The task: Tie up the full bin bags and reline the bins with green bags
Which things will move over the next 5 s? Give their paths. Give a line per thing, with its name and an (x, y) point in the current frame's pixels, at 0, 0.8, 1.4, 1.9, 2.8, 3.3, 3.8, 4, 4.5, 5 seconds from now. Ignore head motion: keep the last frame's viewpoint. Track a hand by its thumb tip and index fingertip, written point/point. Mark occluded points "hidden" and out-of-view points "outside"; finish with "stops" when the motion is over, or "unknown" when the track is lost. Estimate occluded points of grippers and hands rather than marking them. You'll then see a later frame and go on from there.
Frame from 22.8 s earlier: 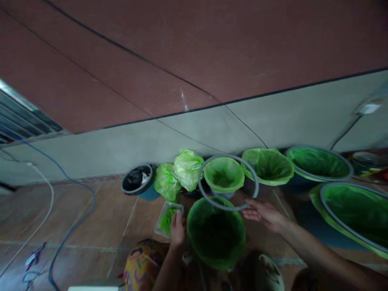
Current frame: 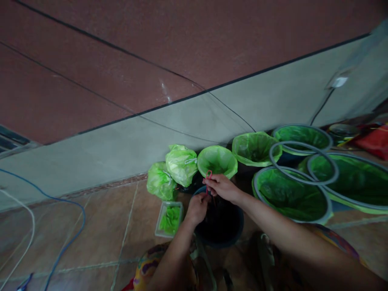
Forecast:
left hand: (208, 197)/(213, 201) (220, 205)/(222, 209) (210, 197)/(212, 198) (211, 201)/(216, 200) (209, 199)/(213, 203) (212, 199)/(212, 208) (205, 200)/(207, 206) (204, 199)/(206, 207) (211, 196)/(211, 195) (215, 197)/(216, 199)
right hand: (204, 180)/(205, 186) (203, 179)/(203, 184) (219, 205)/(218, 208) (215, 198)/(210, 201) (219, 187)/(215, 188) (226, 174)/(222, 177) (228, 178)/(226, 176) (228, 177)/(226, 176) (209, 181)/(209, 188) (217, 192)/(206, 183)

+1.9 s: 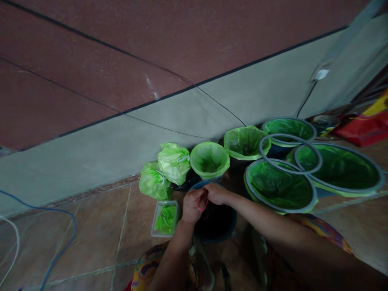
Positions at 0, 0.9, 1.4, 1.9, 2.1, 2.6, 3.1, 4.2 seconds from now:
left hand: (204, 197)/(209, 196) (202, 196)/(206, 200) (205, 196)/(205, 205) (198, 197)/(201, 204) (197, 197)/(200, 204) (204, 193)/(204, 192) (208, 193)/(209, 196) (203, 196)/(204, 196)
right hand: (208, 195)/(204, 198) (211, 183)/(208, 185) (218, 169)/(214, 173) (220, 174)/(218, 172) (220, 173)/(218, 172) (201, 179)/(201, 186) (209, 188)/(198, 180) (211, 193)/(209, 195)

